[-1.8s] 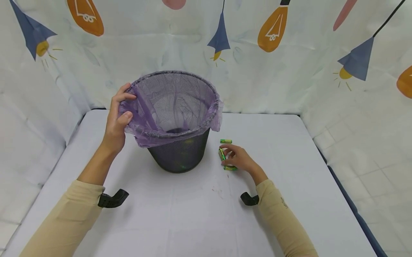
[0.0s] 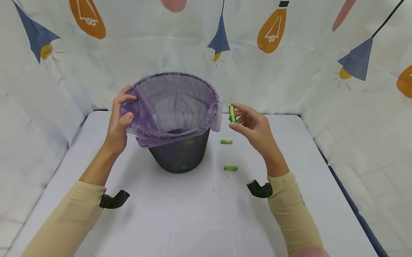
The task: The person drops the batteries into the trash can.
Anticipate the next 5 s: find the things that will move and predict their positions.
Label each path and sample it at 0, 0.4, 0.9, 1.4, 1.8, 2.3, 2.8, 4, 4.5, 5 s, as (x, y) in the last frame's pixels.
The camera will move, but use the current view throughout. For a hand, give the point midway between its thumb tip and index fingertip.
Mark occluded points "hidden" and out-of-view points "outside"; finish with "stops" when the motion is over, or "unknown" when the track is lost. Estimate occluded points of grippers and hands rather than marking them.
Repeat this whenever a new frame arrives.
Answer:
green and yellow battery: (232, 114) (219, 105) (213, 103) hidden hidden hidden hidden hidden hidden hidden
right hand: (226, 115) (212, 107) (206, 105) (213, 104) (220, 107) (226, 118) (228, 130) (228, 157) (227, 167) (227, 171)

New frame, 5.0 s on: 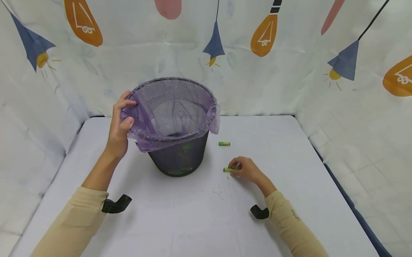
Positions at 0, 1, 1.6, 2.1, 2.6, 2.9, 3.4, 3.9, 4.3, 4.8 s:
green and yellow battery: (230, 170) (229, 156) (236, 148) (235, 144) (233, 141) (232, 140) (228, 134) (221, 122) (211, 116) (205, 119)
right hand: (225, 172) (223, 158) (230, 149) (229, 146) (228, 144) (227, 142) (223, 136) (215, 124) (205, 117) (200, 117)

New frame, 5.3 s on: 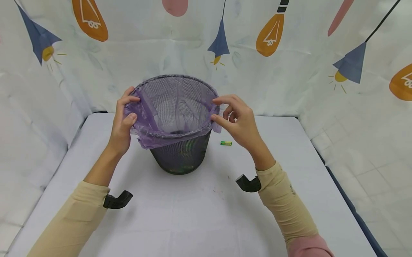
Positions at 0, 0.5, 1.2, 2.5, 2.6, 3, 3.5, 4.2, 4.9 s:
right hand: (207, 110) (214, 112) (221, 117) (222, 132) (222, 133) (221, 136) (220, 140) (221, 141) (221, 146)

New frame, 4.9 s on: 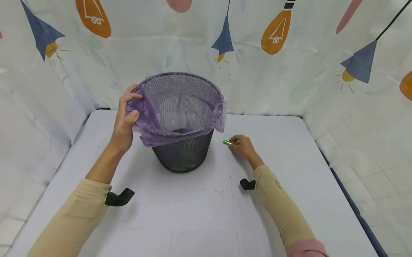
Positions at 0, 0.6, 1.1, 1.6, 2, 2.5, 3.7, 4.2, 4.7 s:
green and yellow battery: (229, 143) (229, 138) (231, 135) (235, 129) (240, 122) (240, 116) (238, 114) (230, 112) (213, 108)
right hand: (224, 145) (224, 140) (226, 135) (231, 130) (234, 123) (235, 117) (233, 116) (224, 114) (208, 109)

